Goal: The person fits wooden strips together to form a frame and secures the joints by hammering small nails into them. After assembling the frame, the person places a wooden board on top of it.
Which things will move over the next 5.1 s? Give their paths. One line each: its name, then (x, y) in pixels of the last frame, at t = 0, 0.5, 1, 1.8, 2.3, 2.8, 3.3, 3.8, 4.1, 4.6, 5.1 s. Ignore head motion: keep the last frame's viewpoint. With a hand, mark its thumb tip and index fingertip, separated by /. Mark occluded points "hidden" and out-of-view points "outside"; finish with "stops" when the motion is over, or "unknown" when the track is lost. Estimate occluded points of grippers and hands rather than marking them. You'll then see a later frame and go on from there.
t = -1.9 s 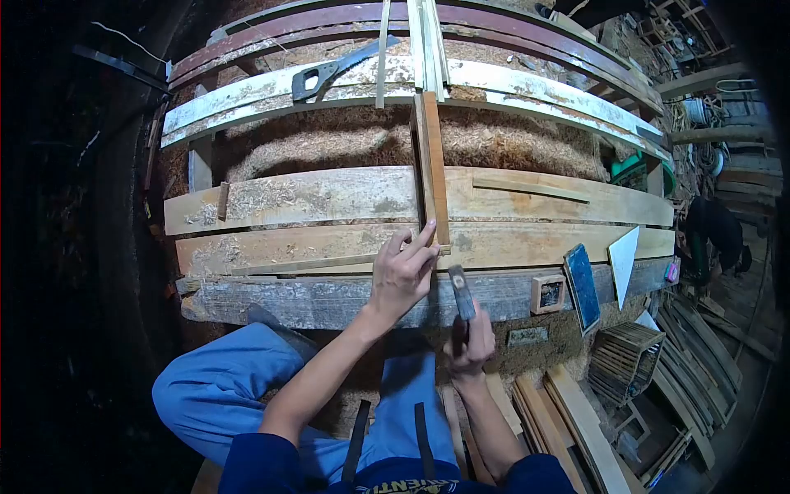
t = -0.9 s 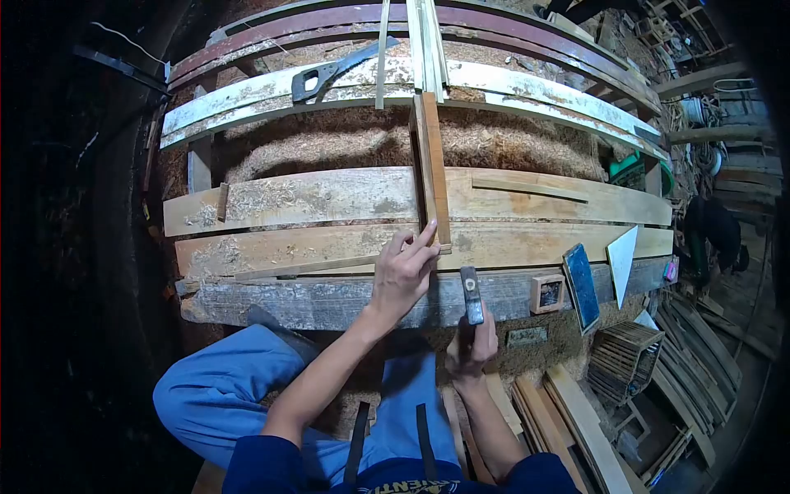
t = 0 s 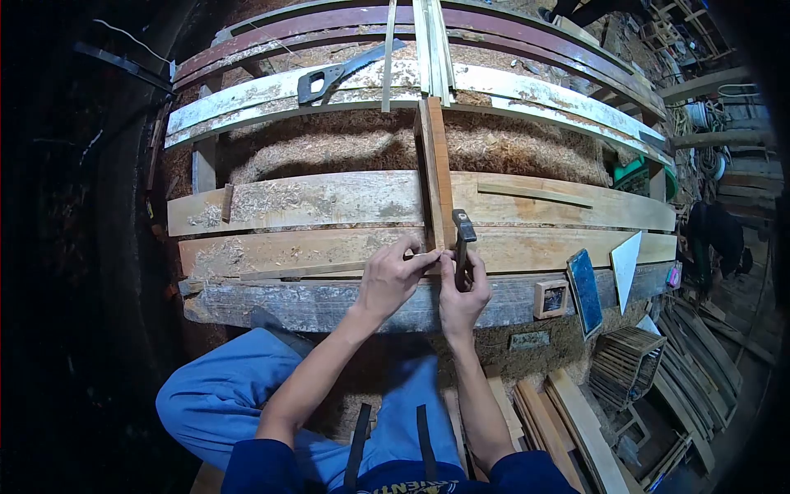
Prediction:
hammer with wooden handle: (462, 256) (470, 261) (478, 253) (480, 254) (481, 253) (479, 253) (489, 286) (496, 313) (488, 295) (497, 317) (504, 321)
thin wooden strip: (342, 267) (346, 265) (355, 269) (380, 266) (380, 268) (361, 277) (364, 279) (364, 282) (367, 281) (370, 281) (377, 282)
left hand: (423, 266)/(433, 253) (431, 269)/(443, 259) (445, 264)/(449, 253) (444, 261)/(461, 228) (449, 264)/(466, 238) (410, 275)/(431, 256) (412, 276)/(432, 254) (415, 277)/(434, 255) (419, 276)/(437, 258) (421, 275)/(439, 256) (427, 273)/(443, 254)
right hand: (446, 257)/(455, 249) (455, 263)/(456, 256) (466, 256)/(473, 250) (469, 253)/(473, 254) (468, 254)/(475, 251) (465, 255)/(473, 252) (485, 299)/(490, 288) (484, 318)/(494, 300) (481, 310)/(495, 288) (491, 314)/(502, 291) (497, 319)/(507, 294)

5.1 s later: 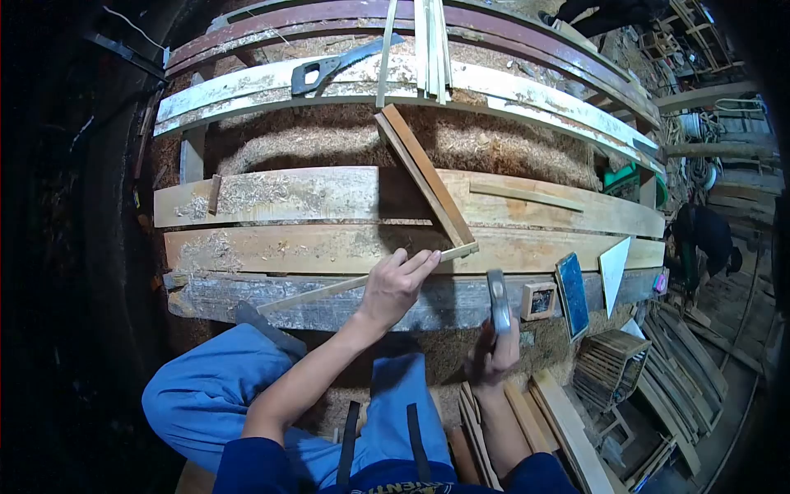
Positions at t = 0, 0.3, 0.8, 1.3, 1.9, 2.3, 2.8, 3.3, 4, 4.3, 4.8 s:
hammer with wooden handle: (496, 324) (504, 326) (501, 312) (504, 285) (496, 247) (504, 236) (528, 251) (547, 273) (527, 262) (533, 266) (553, 271)
wooden frame with board panel: (426, 177) (425, 177) (423, 178) (424, 179) (430, 177) (436, 171) stops
thin wooden strip: (367, 280) (369, 282) (368, 281) (372, 279) (405, 299) (429, 300) (446, 302) stops
left hand: (418, 273)/(435, 254) (419, 274)/(436, 254) (421, 267)/(437, 249) (427, 267)/(441, 249) (447, 281)/(450, 256) (457, 259)/(468, 229) (455, 208)/(483, 189) (460, 203)/(483, 179) (458, 203)/(480, 184) stops
right hand: (489, 322)/(500, 297) (491, 319)/(506, 292) (489, 318)/(501, 295) (484, 300)/(501, 277) (478, 243)/(492, 239) (492, 233)/(500, 229) (520, 262)/(529, 247) (526, 280)/(539, 258) (515, 274)/(525, 251) (518, 281)/(526, 263) (536, 284)/(547, 264)

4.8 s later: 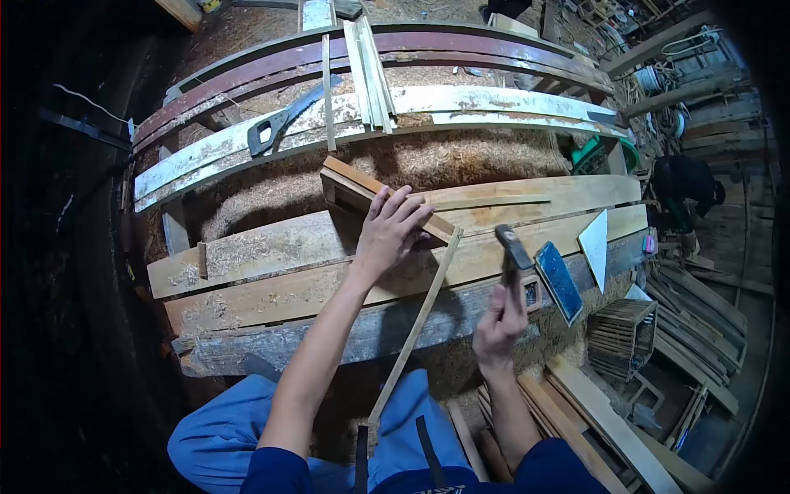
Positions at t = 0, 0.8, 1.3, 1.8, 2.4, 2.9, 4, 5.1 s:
hammer with wooden handle: (510, 272) (481, 261) (504, 274) (504, 268) (466, 249) (466, 247) (479, 228) (476, 248)
wooden frame with board panel: (386, 203) (385, 201) (384, 203) (385, 206) (374, 229) (378, 223) (383, 204) (376, 208)
thin wooden strip: (420, 324) (420, 324) (420, 324) (420, 324) (411, 316) (414, 298) (421, 321) (403, 323)
left hand: (416, 233)/(428, 207) (416, 227)/(430, 203) (415, 233)/(427, 208) (415, 233)/(426, 210) (432, 282)/(422, 228) (423, 293)/(419, 254) (430, 229)/(431, 206) (424, 234)/(425, 208)
right hand: (496, 288)/(504, 267) (478, 280)/(478, 272) (492, 292)/(497, 275) (493, 282)/(498, 265) (449, 250)/(462, 235) (453, 244)/(462, 234) (467, 230)/(484, 218) (480, 271)/(475, 238)

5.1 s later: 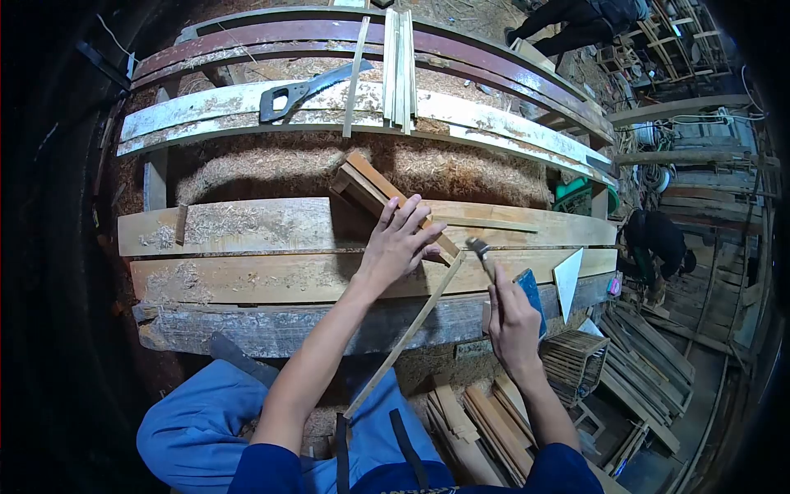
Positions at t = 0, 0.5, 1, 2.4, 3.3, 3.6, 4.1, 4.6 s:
hammer with wooden handle: (490, 272) (504, 261) (488, 289) (476, 267) (475, 265) (473, 274) (466, 298) (459, 307)
wooden frame with board panel: (394, 210) (395, 211) (404, 207) (409, 208) (411, 212) (409, 210) (406, 219) (406, 220)
thin wooden strip: (410, 332) (410, 332) (428, 331) (458, 317) (452, 311) (455, 311) (481, 310) (481, 310)
left hand: (435, 246)/(443, 221) (438, 248)/(441, 226) (460, 266)/(447, 219) (454, 264)/(444, 212) (457, 273)/(455, 225) (458, 270)/(453, 223) (441, 255)/(449, 225) (441, 250)/(449, 221)
right hand: (489, 292)/(492, 262) (502, 288)/(513, 253) (486, 304)/(493, 283) (463, 263)/(463, 262) (460, 257)/(466, 257) (468, 274)/(464, 271) (477, 299)/(466, 286) (471, 296)/(461, 285)

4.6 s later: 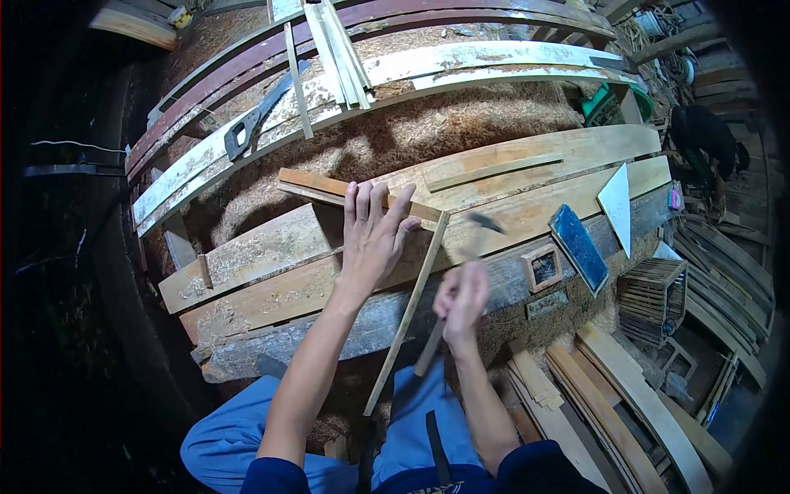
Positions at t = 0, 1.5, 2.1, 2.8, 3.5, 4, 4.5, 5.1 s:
hammer with wooden handle: (459, 278) (466, 276) (463, 263) (468, 238) (464, 232) (484, 234) (528, 238) (469, 221)
left hand: (414, 219)/(410, 184) (412, 211)/(408, 179) (413, 207)/(408, 177) (415, 204)/(407, 169) (407, 209)/(407, 181) (402, 200)/(401, 176) stops
right hand: (470, 262)/(457, 251) (469, 262)/(459, 253) (470, 256)/(459, 244) (464, 255)/(472, 234) (481, 261)/(482, 244) (476, 256)/(474, 262) (505, 259)/(504, 236) (475, 231)/(479, 216)

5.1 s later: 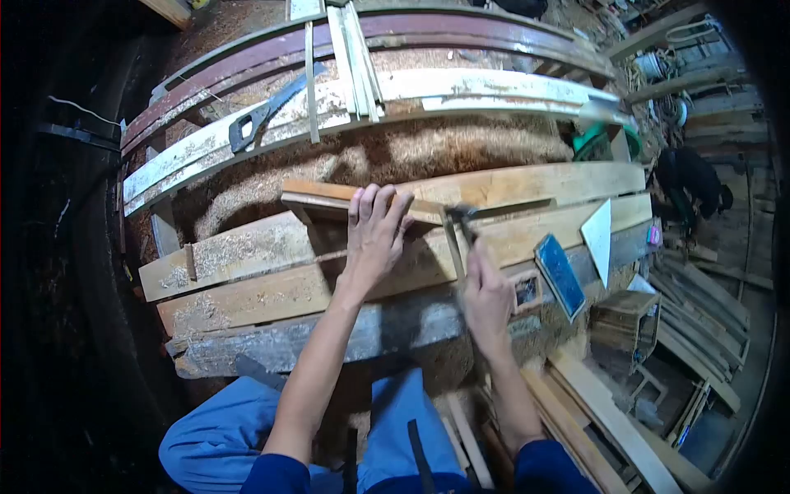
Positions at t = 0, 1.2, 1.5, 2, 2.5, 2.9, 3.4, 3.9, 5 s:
hammer with wooden handle: (470, 241) (476, 255) (473, 254) (463, 253) (456, 251) (457, 249) (462, 250) (439, 278) (480, 234)
wooden frame with board panel: (362, 206) (361, 217) (361, 218) (358, 218) (356, 222) (358, 219) (356, 230) (363, 205) (358, 254)
thin wooden strip: (464, 287) (489, 290) (478, 291) (434, 323) (426, 301) (432, 318) (441, 327) (415, 340) (466, 291)
left hand: (408, 218)/(408, 194) (402, 236)/(407, 209) (402, 236)/(407, 210) (405, 234)/(406, 208) (401, 241)/(404, 214) (401, 237)/(406, 210) (398, 247)/(403, 220) (406, 210)/(406, 185) (370, 267)/(382, 246)
right hand: (476, 251)/(479, 237) (466, 259)/(478, 252) (459, 259)/(468, 266) (444, 251)/(441, 269) (443, 248)/(435, 263) (444, 246)/(437, 261) (447, 255)/(441, 270) (425, 276)/(421, 285) (476, 236)/(479, 238)

